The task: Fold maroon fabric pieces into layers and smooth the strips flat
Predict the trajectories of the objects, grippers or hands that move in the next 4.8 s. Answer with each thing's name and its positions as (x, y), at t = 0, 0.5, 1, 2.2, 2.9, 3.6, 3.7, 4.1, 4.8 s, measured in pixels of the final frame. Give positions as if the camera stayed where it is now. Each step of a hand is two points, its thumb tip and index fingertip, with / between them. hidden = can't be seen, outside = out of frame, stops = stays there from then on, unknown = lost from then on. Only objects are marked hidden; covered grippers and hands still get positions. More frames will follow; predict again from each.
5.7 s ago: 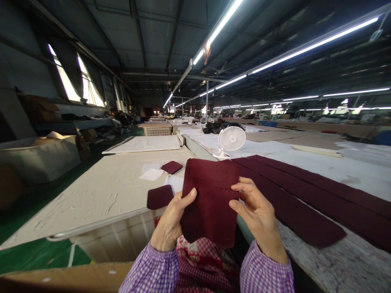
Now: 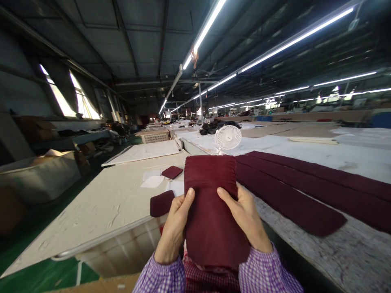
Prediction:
stack of maroon fabric pieces: (212, 208) (207, 203) (207, 209) stops
left hand: (195, 190)/(202, 201) (196, 193)/(200, 187) (197, 197)/(199, 191) (199, 199)/(200, 194) (199, 203)/(201, 194) (196, 199)/(198, 192) (196, 198)/(197, 193) (199, 202)/(199, 194) (199, 201)/(199, 194)
right hand: (219, 187)/(217, 185) (223, 195)/(223, 182) (221, 200)/(224, 192) (218, 207)/(218, 199) (220, 207)/(225, 198) (219, 203)/(221, 193) (217, 202)/(216, 191) (216, 200)/(215, 196) (218, 199)/(220, 191)

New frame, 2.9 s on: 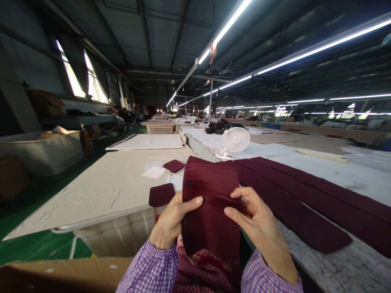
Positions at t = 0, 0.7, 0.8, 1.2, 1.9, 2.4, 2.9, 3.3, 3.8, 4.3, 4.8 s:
right hand: (226, 207)/(231, 199) (226, 203)/(228, 193) (224, 202)/(223, 191) (222, 199)/(221, 196) (224, 199)/(227, 191) (224, 199)/(224, 190) (222, 196)/(220, 189) (223, 198)/(227, 190) (223, 200)/(225, 188) (221, 198)/(217, 191) (223, 198)/(226, 186)

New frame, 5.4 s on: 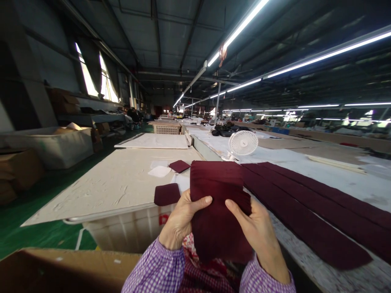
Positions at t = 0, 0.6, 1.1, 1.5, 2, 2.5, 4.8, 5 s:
layered batch of maroon fabric pieces: hidden hidden hidden hidden hidden hidden (200, 203) (234, 193)
left hand: (215, 198)/(212, 193) (202, 185)/(206, 187) (203, 184)/(211, 185) (218, 207)/(219, 193) (215, 204)/(215, 194) (215, 202)/(214, 189) unknown
right hand: (229, 200)/(226, 192) (226, 201)/(224, 200) (228, 204)/(226, 197) (231, 202)/(228, 195) (230, 202)/(236, 185) (229, 196)/(226, 188) (183, 181)/(179, 180) (231, 176)/(228, 176)

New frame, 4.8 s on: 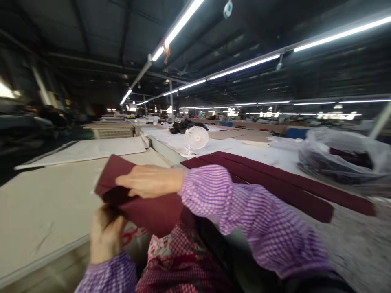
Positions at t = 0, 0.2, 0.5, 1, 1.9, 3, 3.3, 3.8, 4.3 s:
layered batch of maroon fabric pieces: (153, 208) (183, 187) (277, 190) (275, 204) (276, 205) (276, 210) stops
right hand: (132, 190)/(128, 190) (181, 172)/(179, 172) (250, 169)/(251, 174) (256, 189)/(256, 185) (265, 191)/(259, 185) (253, 195)/(245, 197) (252, 190)/(243, 193) (252, 192)/(243, 194) (259, 198)/(256, 205)

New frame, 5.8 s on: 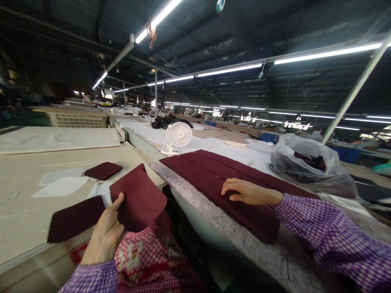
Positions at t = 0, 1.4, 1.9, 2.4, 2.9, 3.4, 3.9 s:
stack of maroon fabric pieces: (139, 198) (139, 198) (138, 197) (138, 197) (138, 197) (103, 205) (111, 209)
right hand: (229, 197)/(223, 197) (227, 195)/(224, 192) (248, 188)/(244, 193) (231, 211)/(226, 195) (190, 176)/(181, 164) (79, 171)/(68, 158) (123, 182)/(129, 155)

